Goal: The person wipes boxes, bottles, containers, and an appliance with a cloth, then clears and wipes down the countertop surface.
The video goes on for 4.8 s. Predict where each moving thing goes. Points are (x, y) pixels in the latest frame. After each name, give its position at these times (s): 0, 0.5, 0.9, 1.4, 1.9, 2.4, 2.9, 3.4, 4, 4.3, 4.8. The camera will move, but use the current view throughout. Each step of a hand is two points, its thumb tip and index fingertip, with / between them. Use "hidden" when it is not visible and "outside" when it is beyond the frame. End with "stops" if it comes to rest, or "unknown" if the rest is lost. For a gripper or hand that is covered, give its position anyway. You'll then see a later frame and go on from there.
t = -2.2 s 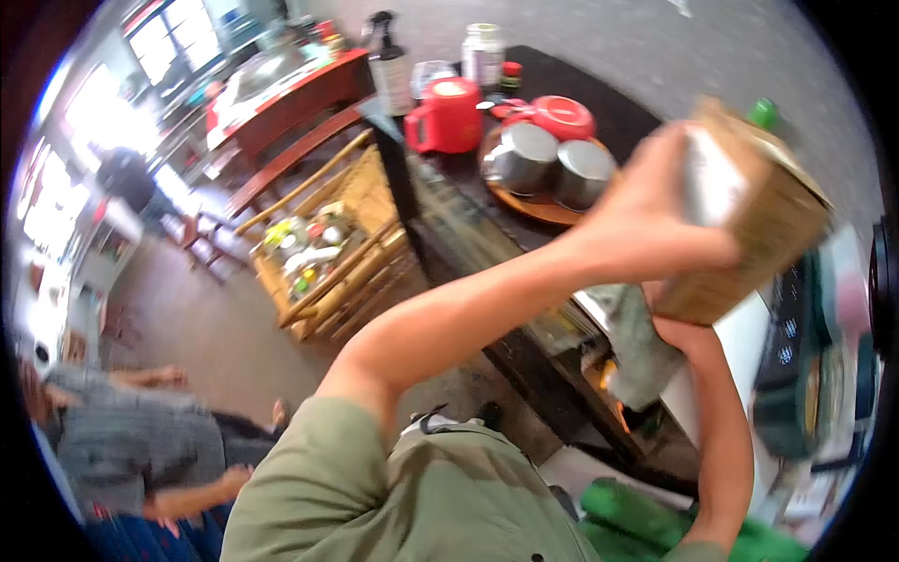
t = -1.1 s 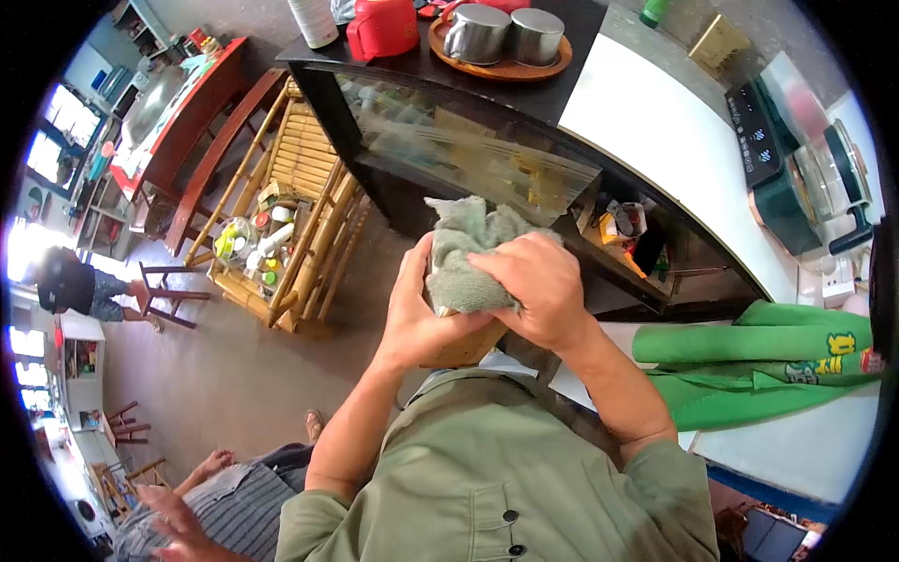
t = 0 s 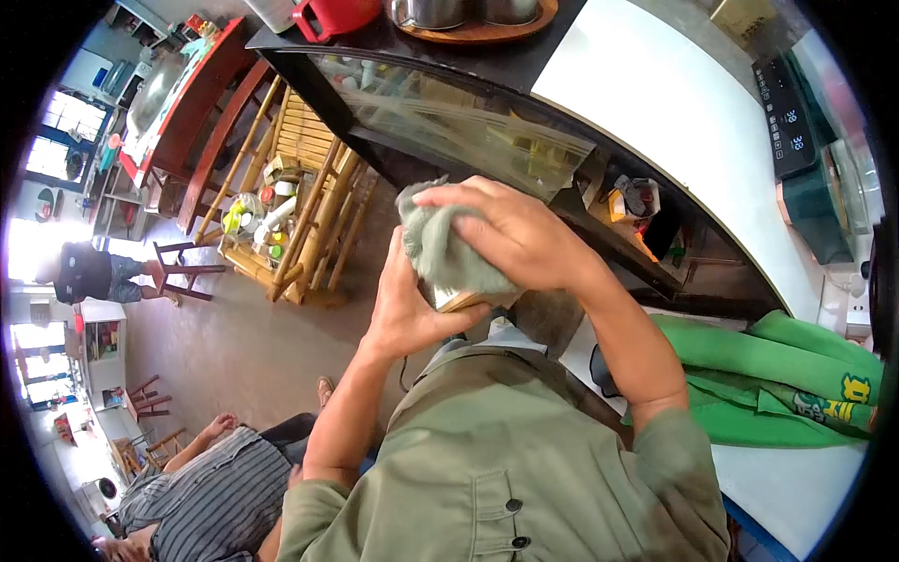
brown cardboard box: (464, 292) (419, 254) (364, 215) (365, 233) (339, 234) (395, 195) (307, 269) (294, 248) (381, 262) (395, 282) (387, 280)
grey-green cloth: (447, 242) (456, 166) (464, 245) (452, 218) (408, 217) (482, 193) (436, 190) (426, 282) (447, 214) (442, 230) (330, 269)
left hand: (481, 309)/(441, 215) (416, 275)/(382, 209) (326, 215)/(333, 187) (309, 243)/(336, 203) (299, 228)/(336, 200) (335, 230)/(323, 186) (306, 274)/(258, 219) (268, 237)/(240, 221) (357, 324)/(282, 235) (375, 334)/(312, 267) (393, 303)/(343, 263)
right hand: (460, 220)/(437, 195) (471, 221)/(459, 187) (466, 261)/(452, 241) (448, 221)/(420, 223) (413, 285)/(401, 216) (470, 209)/(449, 191) (454, 198)/(426, 187) (438, 277)/(422, 261) (463, 220)/(421, 221) (454, 235)/(426, 245) (359, 278)/(337, 251)

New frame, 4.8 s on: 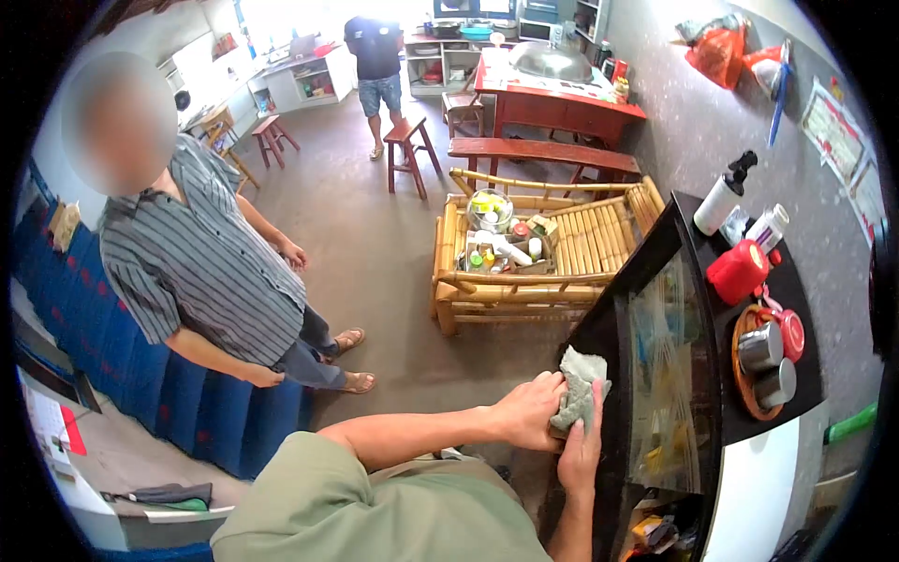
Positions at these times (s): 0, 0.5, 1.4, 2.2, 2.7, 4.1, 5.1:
brown cardboard box: (568, 423) (566, 414) (573, 400) (605, 401) (710, 310) (813, 297) (813, 297)
grey-green cloth: (579, 388) (549, 456) (579, 439) (551, 458) outside (807, 434) (784, 475)
green plastic bottle: (851, 424) (851, 424) (851, 424) (851, 424) (851, 424) (851, 424) (792, 392)
left hand: (563, 439)/(576, 389) (558, 435)/(565, 379) (548, 430)/(529, 365) (582, 421)/(593, 360) (696, 309)/(729, 200) unknown
right hand: (588, 417)/(591, 386) (583, 420)/(564, 408) (613, 409)/(596, 384) (583, 458)/(572, 432) unknown

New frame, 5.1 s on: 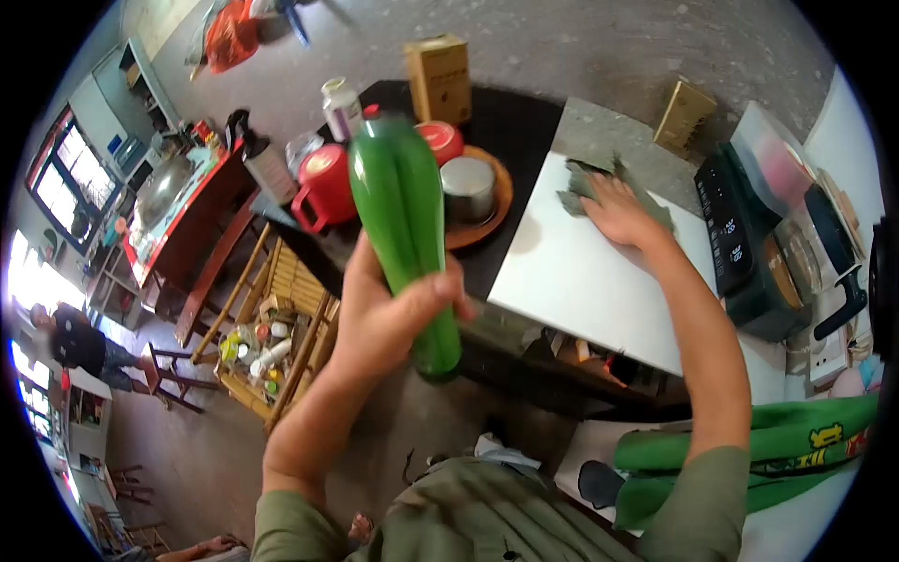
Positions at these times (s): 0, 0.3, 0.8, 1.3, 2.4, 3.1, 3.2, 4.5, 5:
grey-green cloth: (607, 194) (588, 314) (328, 400) (324, 378) (303, 413) (328, 452) (329, 449) (514, 365) (644, 333)
green plastic bottle: (407, 239) (386, 387) (373, 431) (336, 349) (305, 383) (243, 386) (247, 389) (341, 406) (458, 300)
left hand: (453, 267)/(446, 233) (413, 414)/(395, 388) (383, 459)/(353, 416) (344, 435)/(333, 410) (336, 455)/(297, 423) (233, 423)/(251, 404) (240, 416)/(255, 392) (420, 394)/(376, 351) (470, 295)/(490, 267)
right hand: (584, 200)/(588, 174) (596, 315)/(577, 294) (348, 391)/(333, 376) (340, 410)/(357, 354) (316, 415)/(308, 378) (348, 483)/(317, 461) (342, 475)/(317, 447) (522, 342)/(512, 326) (641, 383)/(632, 305)

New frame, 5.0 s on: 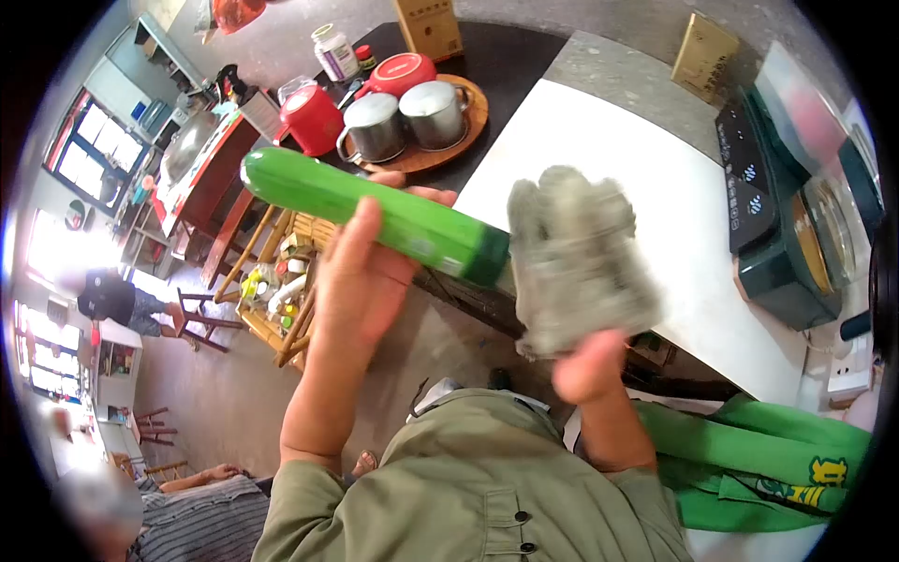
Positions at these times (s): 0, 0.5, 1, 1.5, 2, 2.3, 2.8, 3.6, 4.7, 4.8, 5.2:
grey-green cloth: (579, 261) (614, 255) (624, 242) (627, 237) (634, 224) (639, 222) (640, 219) (673, 270) (446, 364) (431, 374) (430, 317)
green plastic bottle: (377, 214) (498, 55) outside (462, 6) stops
gold rectangular tin: (704, 58) (704, 58) (704, 58) (704, 58) (704, 58) (704, 58) (705, 58) (621, 94) (403, 324) (403, 320) (404, 335)
left hand: (365, 203)/(404, 177) (552, 85)/(553, 69) (487, 4)/outside (479, 19)/(473, 14) outside (691, 48)/outside (706, 47)/(692, 6) (644, 108)/outside (380, 339)/(377, 276) (380, 341)/(378, 277) (371, 308)/(388, 278)
right hand: (569, 329)/(563, 222) (627, 246)/(647, 210) (639, 239)/(654, 210) (638, 245)/(652, 209) (624, 251)/(646, 210) (625, 258)/(646, 213) (623, 261)/(649, 215) (715, 282)/(708, 246) (417, 380)/(437, 350) (421, 375)/(433, 344) (429, 320)/(425, 299)

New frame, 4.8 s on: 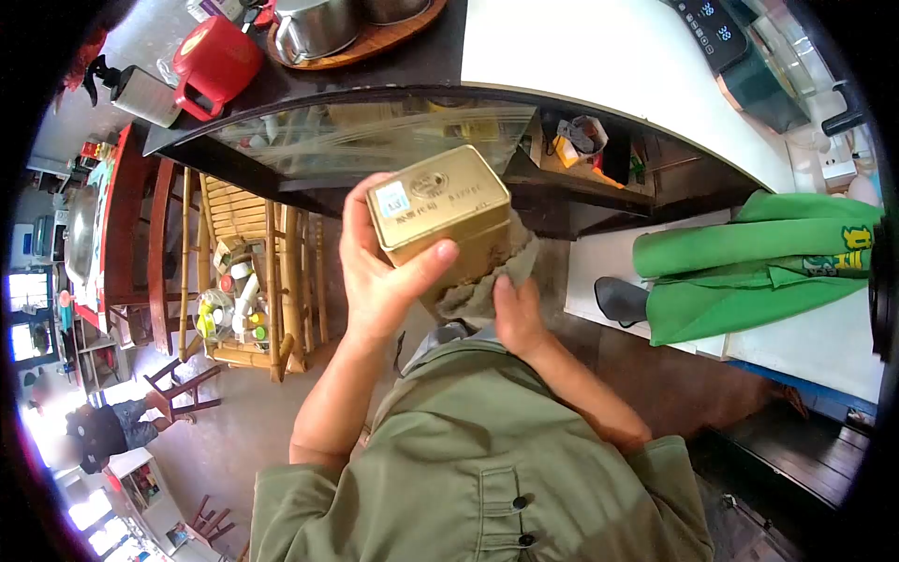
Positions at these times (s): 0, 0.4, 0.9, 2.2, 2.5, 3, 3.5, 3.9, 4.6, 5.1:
grey-green cloth: (499, 274) (474, 204) (513, 250) (557, 240) (542, 206) (491, 226) (482, 197) (447, 153) (514, 184) (559, 150)
gold rectangular tin: (447, 222) (441, 248) (437, 222) (460, 204) (410, 219) (383, 210) (389, 223) (372, 204) (425, 217) (479, 237)
left hand: (458, 249)/(400, 177) (410, 219)/(399, 183) (335, 194)/(371, 171) (365, 250)/(352, 164) (340, 246)/(355, 192) (300, 206)/(332, 173) (366, 293)/(304, 146) (355, 263)/(275, 141) (513, 311)/(322, 189) (562, 348)/(379, 150)
right hand: (490, 280)/(479, 241) (482, 205)/(451, 191) (499, 253)/(483, 222) (523, 272)/(520, 204) (590, 221)/(550, 178) (465, 262)/(460, 206) (480, 233)/(461, 197) (461, 249)/(439, 182) (507, 195)/(476, 190) (576, 178)/(540, 163)

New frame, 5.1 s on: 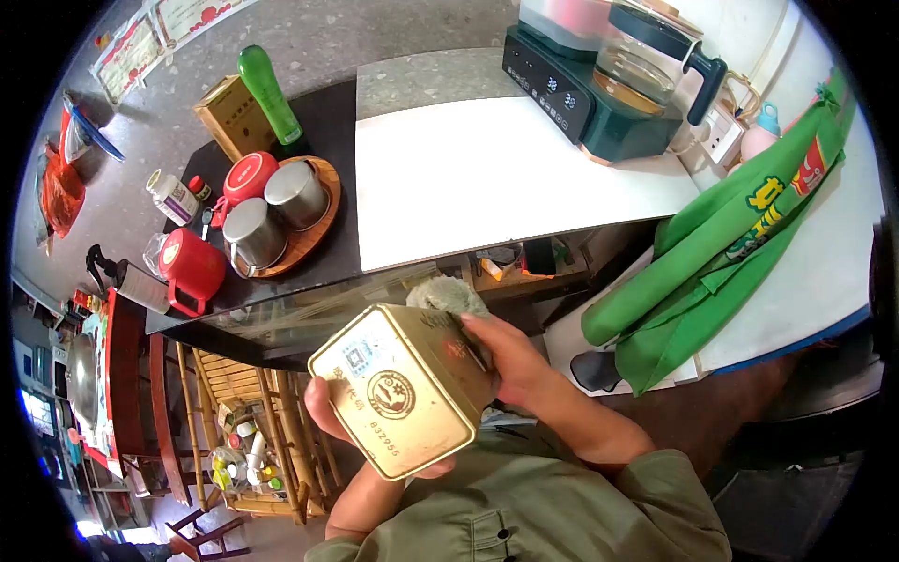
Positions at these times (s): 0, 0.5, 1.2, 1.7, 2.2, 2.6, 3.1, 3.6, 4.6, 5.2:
grey-green cloth: (447, 298) (481, 362) (466, 145) (442, 182) (409, 182) (386, 135) (381, 75) (467, 61) (458, 158) (581, 168)
gold rectangular tin: (405, 382) (383, 339) (336, 81) (343, 70) (319, 90) (324, 93) (329, 90) (327, 97) (320, 89) (320, 89)
left hand: (429, 448)/(304, 364) (431, 413)/(284, 306) (363, 20)/outside (349, 64)/(336, 8) (296, 94)/(294, 80) (308, 72)/(323, 48) (316, 79)/(333, 31) (331, 75)/(334, 33) (377, 260)/(349, 210) (364, 249)/(343, 208)
right hand: (463, 316)/(438, 311) (462, 295)/(431, 312) (507, 194)/(482, 146) (495, 223)/(453, 183) (432, 225)/(402, 194) (390, 157)/(381, 133) (363, 89)/(361, 78) (431, 65)/(448, 50) (448, 214)/(447, 168) (588, 198)/(596, 175)

